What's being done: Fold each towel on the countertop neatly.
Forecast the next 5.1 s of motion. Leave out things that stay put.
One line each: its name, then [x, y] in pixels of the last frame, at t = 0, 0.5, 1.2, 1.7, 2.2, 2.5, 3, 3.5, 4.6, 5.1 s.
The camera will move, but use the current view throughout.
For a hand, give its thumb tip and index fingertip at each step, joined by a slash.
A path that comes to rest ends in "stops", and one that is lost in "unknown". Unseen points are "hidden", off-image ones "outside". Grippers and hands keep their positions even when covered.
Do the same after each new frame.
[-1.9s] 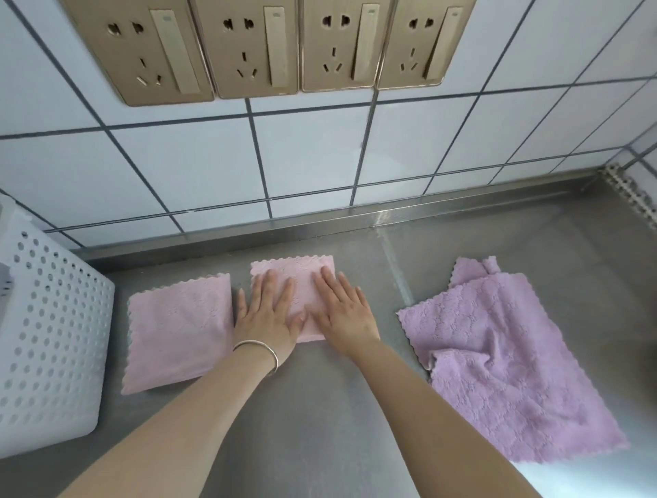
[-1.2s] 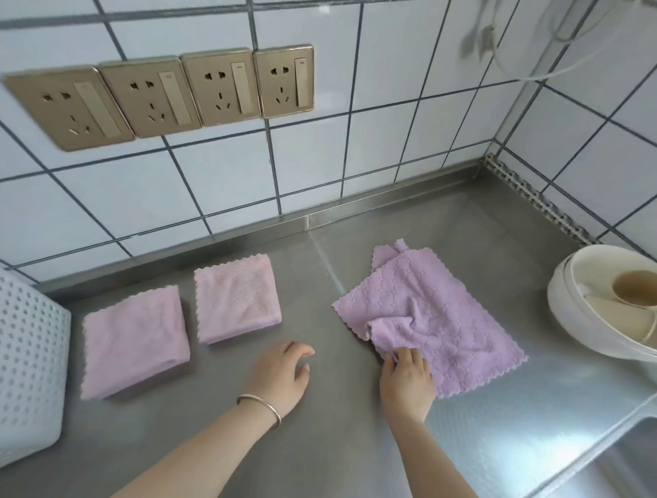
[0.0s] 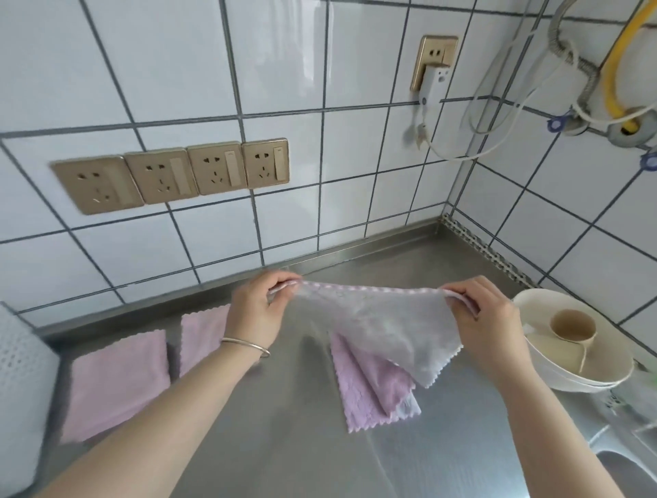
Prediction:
purple and grey towel: [385, 323] outside outside outside outside outside outside outside [214, 491] [211, 494]
left hand: [294, 282]/[302, 281] outside [92, 464]/[87, 441] outside/[153, 495] outside outside outside outside outside/[127, 491] outside/[227, 469]
right hand: [457, 300]/[441, 294] [332, 394]/[317, 415] [256, 389]/[256, 373] [245, 497]/[251, 438] outside outside outside [277, 473]/[279, 481] [276, 450]/[300, 426] [282, 471]/[284, 481]

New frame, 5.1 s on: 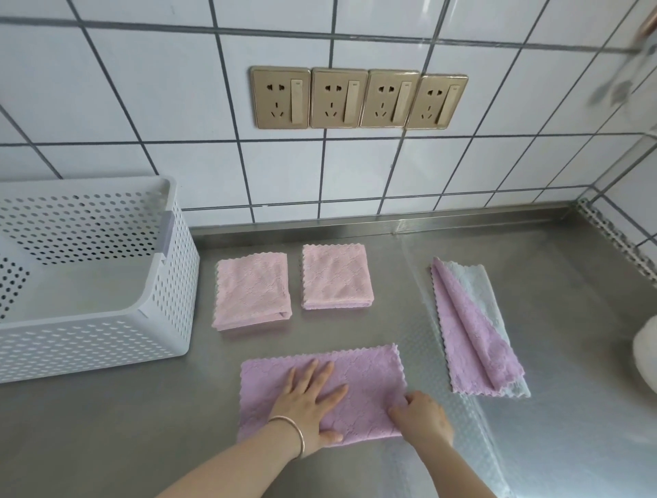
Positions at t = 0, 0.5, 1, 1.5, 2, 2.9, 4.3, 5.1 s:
purple and grey towel: [326, 395] [304, 393] [277, 400] [280, 401] [285, 404] [255, 280] stops
purple and grey towel: [475, 329] [475, 329] [475, 329] [475, 329] [475, 329] [475, 329] [468, 327] [422, 355]
left hand: [340, 431]/[347, 381] [302, 357]/[301, 376] [245, 380]/[248, 374] [257, 383]/[241, 380] [259, 400]/[243, 412] [229, 286]/[226, 265] [318, 349]/[311, 328] [400, 399]/[383, 378]
right hand: [399, 399]/[398, 407] [305, 415]/[310, 370] [312, 437]/[301, 374] [277, 468]/[300, 380] [316, 400]/[324, 395] [283, 278]/[287, 280] [509, 365]/[524, 361] [398, 385]/[405, 402]

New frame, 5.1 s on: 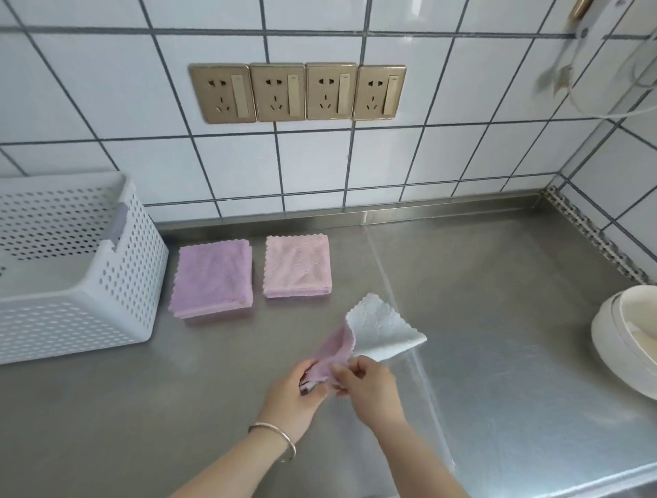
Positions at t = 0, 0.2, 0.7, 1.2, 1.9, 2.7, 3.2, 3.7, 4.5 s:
purple and grey towel: [364, 339] [350, 350] [273, 391] [248, 430] [250, 415] [250, 415] [254, 412] [242, 476] [262, 429]
left hand: [334, 380]/[324, 362] [315, 392]/[306, 368] [179, 404]/[181, 416] [157, 365]/[160, 352] [230, 397]/[220, 353] [261, 466]/[251, 410] [219, 469]/[239, 442] outside [194, 400]/[184, 404]
right hand: [335, 367]/[341, 383] [316, 368]/[323, 382] [330, 327]/[330, 348] [332, 336]/[332, 328] [315, 378]/[324, 334] [260, 477]/[271, 446] [328, 494]/[300, 454] [351, 464]/[367, 467] [342, 385]/[343, 397]

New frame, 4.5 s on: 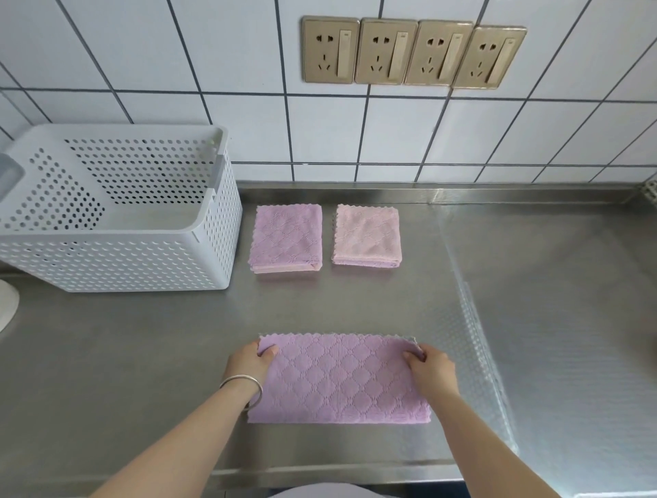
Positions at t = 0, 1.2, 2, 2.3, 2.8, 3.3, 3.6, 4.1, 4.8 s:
purple and grey towel: [340, 379] [339, 377] [298, 372] [292, 377] [296, 377] [296, 377] [297, 378] [352, 249] [371, 226]
left hand: [271, 345]/[259, 348] [348, 407]/[353, 361] [275, 346]/[285, 348] [260, 359]/[264, 339] [288, 376]/[284, 357] [275, 383]/[260, 368] [267, 373]/[261, 374] [324, 245]/[310, 237] [347, 227]/[338, 222]
right hand: [410, 355]/[413, 365] [413, 401]/[411, 404] [324, 443]/[325, 355] [322, 453]/[318, 360] [306, 406]/[314, 368] [306, 406]/[317, 369] [329, 370]/[334, 372] [385, 252]/[387, 257] [400, 231]/[400, 235]

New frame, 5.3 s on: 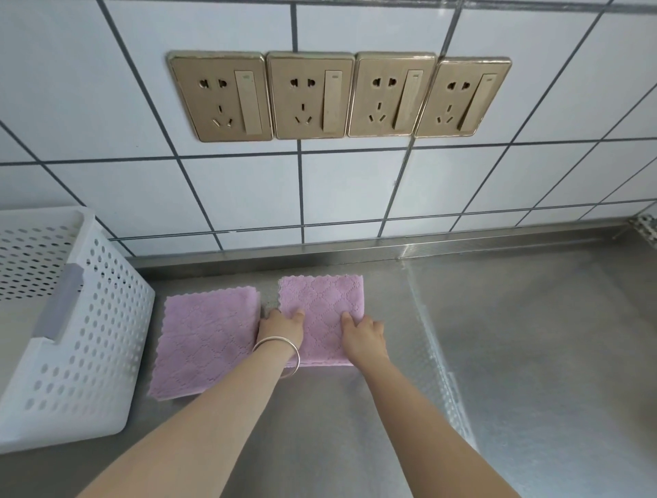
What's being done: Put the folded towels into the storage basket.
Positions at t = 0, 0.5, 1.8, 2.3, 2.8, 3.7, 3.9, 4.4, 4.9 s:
purple and grey towel: [205, 341] [205, 341] [205, 341] [205, 341] [205, 341] [205, 341] [205, 341] [210, 339] [222, 338]
purple and grey towel: [322, 318] [330, 320] outside outside outside outside stops
right hand: [347, 311]/[361, 318] [353, 310]/[362, 324] outside [2, 345]/[18, 346] outside/[35, 323] outside [12, 203]/[18, 187] [239, 326]/[274, 325] [249, 312]/[265, 332]

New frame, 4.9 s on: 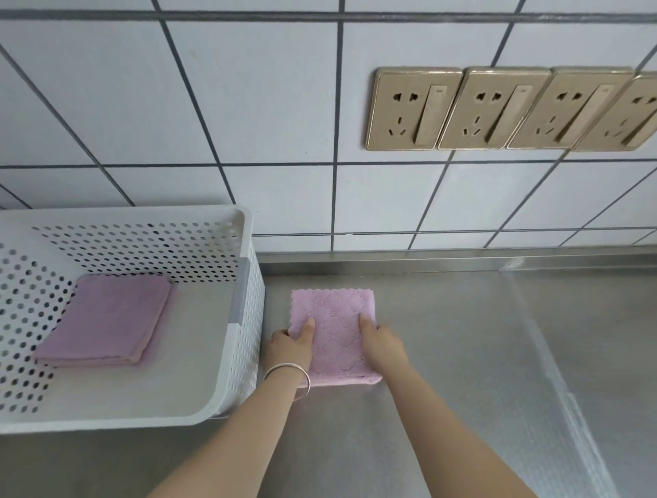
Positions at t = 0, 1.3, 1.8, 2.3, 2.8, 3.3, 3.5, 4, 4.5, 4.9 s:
purple and grey towel: [334, 336] [140, 274] [163, 299] [182, 319] [188, 306] [186, 312] [180, 310] [164, 317] stops
left hand: [312, 317]/[290, 336] [74, 265]/[91, 272] unknown
right hand: [364, 313]/[370, 334] [174, 266]/[183, 270] unknown

